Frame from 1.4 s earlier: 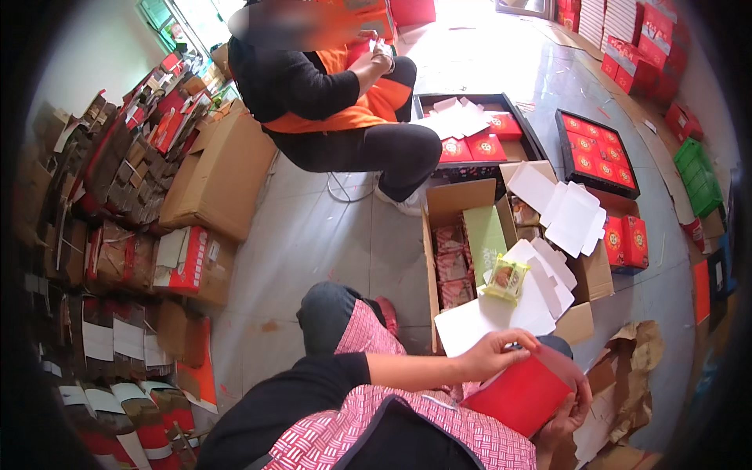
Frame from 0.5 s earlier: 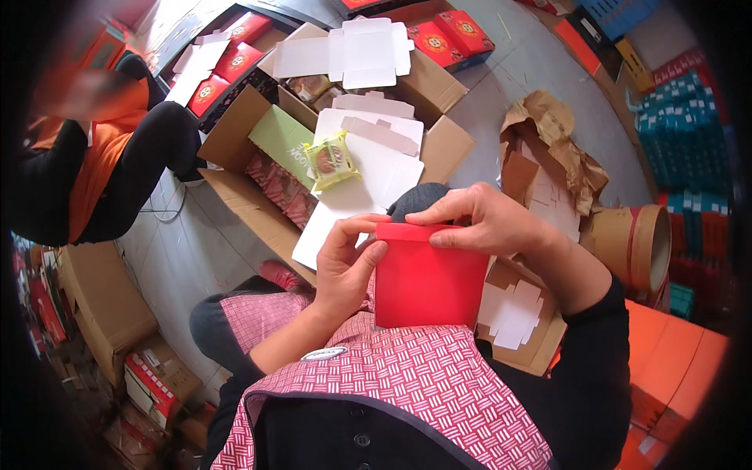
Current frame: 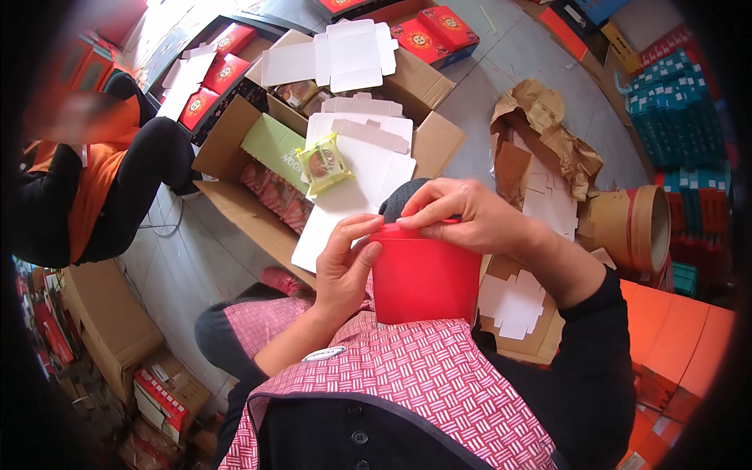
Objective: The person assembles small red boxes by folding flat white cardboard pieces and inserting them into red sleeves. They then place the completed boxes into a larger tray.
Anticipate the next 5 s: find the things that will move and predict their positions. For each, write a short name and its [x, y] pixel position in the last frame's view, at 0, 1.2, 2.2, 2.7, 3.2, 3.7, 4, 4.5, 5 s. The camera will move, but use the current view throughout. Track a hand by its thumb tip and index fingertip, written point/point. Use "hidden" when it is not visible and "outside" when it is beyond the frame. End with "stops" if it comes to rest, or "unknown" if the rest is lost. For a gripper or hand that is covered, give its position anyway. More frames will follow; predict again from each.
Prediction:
small red cardboard box: [425, 276] [422, 287] [377, 295] [376, 308] [368, 312] [369, 317] [365, 321] [353, 298] [236, 247]
left hand: [377, 244]/[378, 227] [412, 251]/[403, 238] [344, 282]/[345, 231] [337, 294]/[329, 248] [331, 305]/[317, 264] [333, 310]/[314, 271] [332, 307]/[311, 267] [301, 282]/[294, 266] [192, 252]/[196, 239]
right hand: [426, 229]/[403, 225] [449, 252]/[445, 237] [407, 264]/[393, 243] [396, 275]/[382, 255] [393, 285]/[378, 262] [384, 288]/[372, 273] [379, 293]/[365, 281] [346, 240]/[337, 223] [339, 180]/[318, 136]

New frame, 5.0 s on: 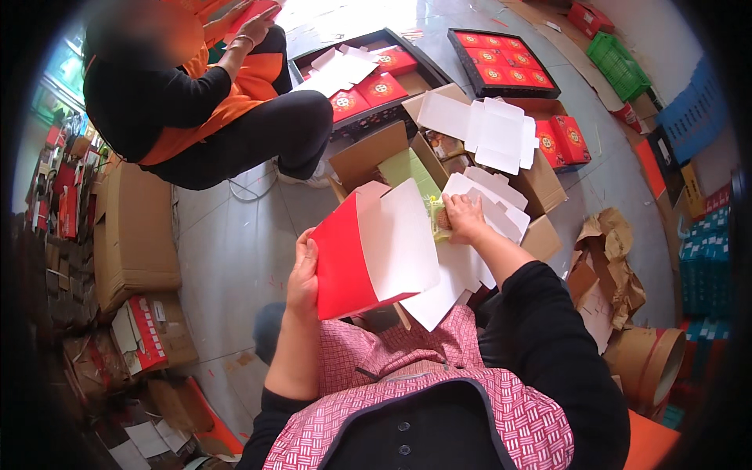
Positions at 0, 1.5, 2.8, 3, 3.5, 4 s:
small red cardboard box: [358, 256] [447, 303] [491, 374] [497, 374] stops
left hand: [309, 237]/[316, 227] [386, 300]/[381, 287] [472, 342]/[483, 336] [476, 344]/[486, 339] [477, 346]/[484, 338] [488, 362]/[492, 352]
right hand: [450, 238]/[447, 191] [511, 340]/[548, 294] [535, 360]/[535, 350] [542, 354]/[541, 354] [514, 349]/[507, 336] [511, 347]/[505, 335]

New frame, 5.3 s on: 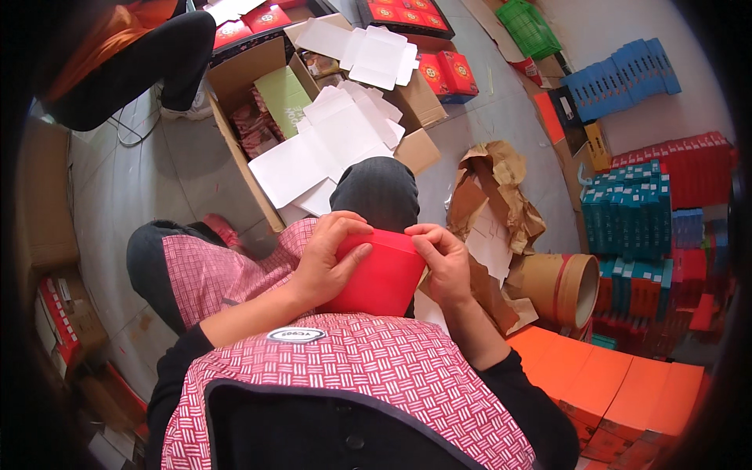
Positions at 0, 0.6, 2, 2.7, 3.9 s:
small red cardboard box: [378, 275] [389, 284] [365, 274] [363, 276] [328, 222]
left hand: [365, 249]/[367, 232] [402, 260]/[406, 239] [333, 233]/[349, 225] [340, 237]/[348, 237] [260, 204]/[310, 195]
right hand: [415, 244]/[414, 238] [426, 253]/[421, 239] [427, 255]/[415, 250] [428, 253]/[412, 251] [345, 261]/[355, 223]

